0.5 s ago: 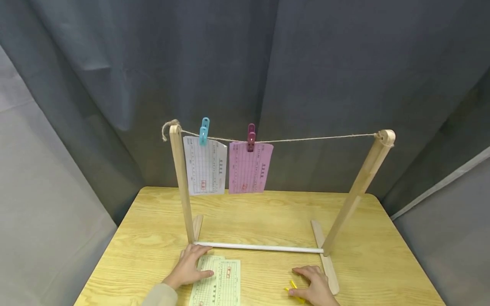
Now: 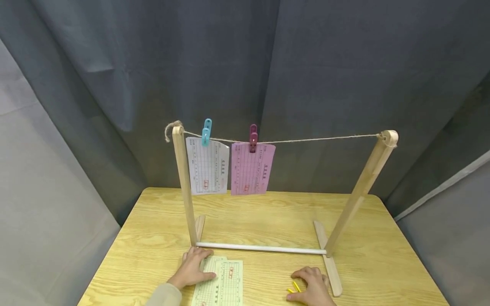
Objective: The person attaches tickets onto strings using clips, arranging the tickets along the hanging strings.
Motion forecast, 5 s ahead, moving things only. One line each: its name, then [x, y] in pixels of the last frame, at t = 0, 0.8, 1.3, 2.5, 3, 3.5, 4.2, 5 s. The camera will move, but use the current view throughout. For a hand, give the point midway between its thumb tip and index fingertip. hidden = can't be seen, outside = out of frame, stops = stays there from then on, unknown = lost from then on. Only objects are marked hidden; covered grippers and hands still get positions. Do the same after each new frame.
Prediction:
pale green paper ticket: [207, 286] [209, 282] [209, 279] [212, 273] [213, 264] [217, 254] [221, 240] [245, 234]
yellow clip: [296, 290] [297, 284] [296, 282] [299, 276] [299, 271] [299, 261] [306, 248] [313, 223]
left hand: [223, 260] [223, 264] [222, 252] [222, 242] [222, 240] [224, 239] [226, 229] [245, 220]
right hand: [293, 283] [294, 282] [295, 274] [299, 266] [299, 262] [302, 256] [308, 245] [316, 223]

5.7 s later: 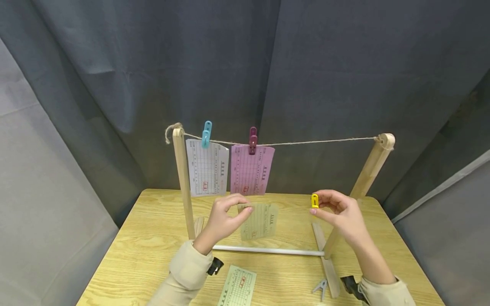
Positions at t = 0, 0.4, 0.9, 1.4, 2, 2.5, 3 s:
pale green paper ticket: [259, 221] [266, 212] [274, 200] [287, 197] [295, 183] [294, 180] [293, 177]
yellow clip: [315, 201] [316, 189] [325, 172] [326, 152] [312, 132] [302, 130] [298, 139]
left hand: [259, 206] [267, 196] [273, 183] [283, 171] [289, 160] [288, 158] [286, 154]
right hand: [318, 202] [319, 190] [327, 173] [329, 148] [319, 130] [309, 129] [303, 133]

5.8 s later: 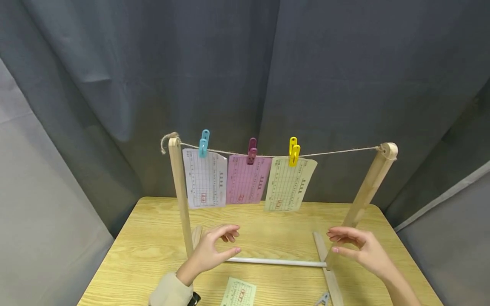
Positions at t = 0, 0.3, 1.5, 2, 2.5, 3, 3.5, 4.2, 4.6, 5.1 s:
pale green paper ticket: [239, 294] [239, 294] [239, 294] [239, 294] [239, 299] [236, 299] [238, 297] [246, 300] [251, 300] [257, 295]
gray clip: [323, 299] [323, 299] [323, 299] [323, 299] outside outside [326, 293] [333, 287] [334, 283] [337, 277]
left hand: [247, 237] [243, 248] [244, 277] [246, 283] [240, 290] [237, 284] [240, 281] [247, 282] [251, 281] [257, 273]
right hand: [336, 237] [337, 249] unknown

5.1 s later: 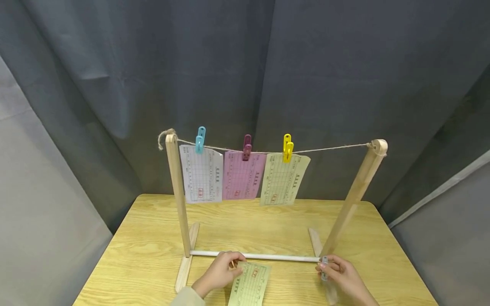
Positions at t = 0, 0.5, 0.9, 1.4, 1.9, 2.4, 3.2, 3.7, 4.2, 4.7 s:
pale green paper ticket: [250, 285] [260, 267] [267, 258] [277, 244] [288, 227] [296, 219] [315, 204] [319, 198] [329, 188] [330, 180]
gray clip: [324, 269] [329, 251] [332, 239] [335, 225] [338, 210] [342, 192] [348, 160] [347, 138] [338, 134] [342, 137]
left hand: [253, 263] [260, 250] [265, 240] [275, 227] [282, 213] [289, 202] [304, 188] [311, 177] [321, 168] [320, 163]
right hand: [324, 258] [330, 245] [334, 233] [339, 219] [341, 206] [346, 191] [352, 160] [352, 139] [343, 133] [350, 131]

